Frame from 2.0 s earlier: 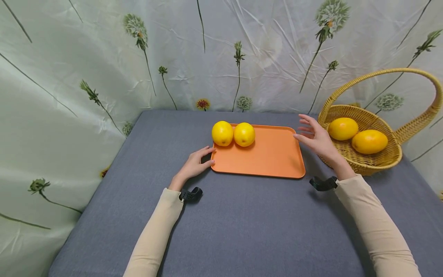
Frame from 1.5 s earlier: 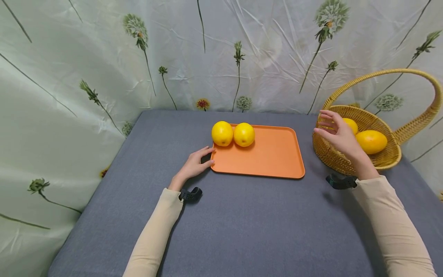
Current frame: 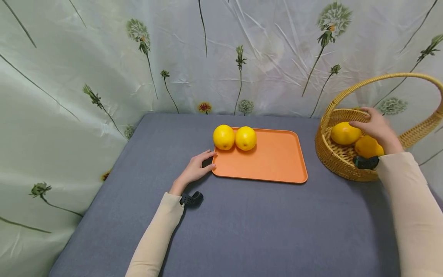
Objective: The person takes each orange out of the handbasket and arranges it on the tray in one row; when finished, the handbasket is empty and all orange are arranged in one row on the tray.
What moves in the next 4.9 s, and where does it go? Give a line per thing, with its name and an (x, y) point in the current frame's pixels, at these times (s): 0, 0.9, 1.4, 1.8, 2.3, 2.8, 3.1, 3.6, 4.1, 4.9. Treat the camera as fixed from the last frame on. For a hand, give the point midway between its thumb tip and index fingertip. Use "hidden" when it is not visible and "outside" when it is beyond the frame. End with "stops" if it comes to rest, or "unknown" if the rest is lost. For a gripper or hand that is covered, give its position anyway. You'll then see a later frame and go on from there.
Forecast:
orange: (345, 133) (346, 133) (344, 133) (345, 129) (349, 126) (353, 123) (353, 124) (351, 128) (345, 130) (323, 133)
right hand: (356, 112) (343, 123) (339, 129) (341, 124) (345, 120) (349, 116) (349, 117) (348, 124) (343, 127) (321, 132)

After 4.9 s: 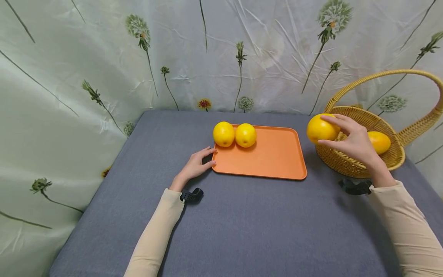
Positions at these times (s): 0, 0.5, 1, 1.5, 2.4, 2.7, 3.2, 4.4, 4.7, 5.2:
orange: (323, 129) (309, 130) (297, 131) (286, 133) (271, 138) stops
right hand: (320, 129) (306, 131) (294, 131) (283, 135) (265, 139) stops

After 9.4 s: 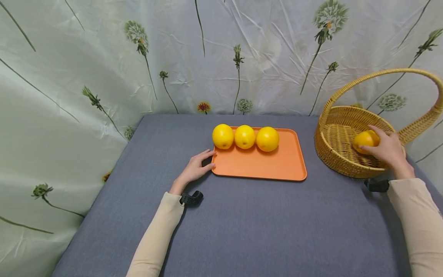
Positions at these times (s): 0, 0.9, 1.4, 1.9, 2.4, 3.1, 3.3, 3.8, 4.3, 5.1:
orange: (368, 142) (362, 144) (362, 140) (361, 133) (358, 130) (355, 128) (351, 127) (341, 127) (331, 127) (309, 132)
right hand: (366, 135) (358, 140) (359, 137) (359, 131) (355, 128) (352, 128) (348, 128) (339, 129) (330, 129) (307, 135)

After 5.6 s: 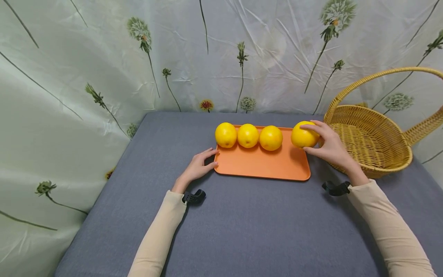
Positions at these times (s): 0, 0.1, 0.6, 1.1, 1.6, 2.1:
orange: (305, 135) (304, 136) (298, 140) (296, 142) (295, 141) hidden
right hand: (302, 139) (301, 140) (295, 143) stops

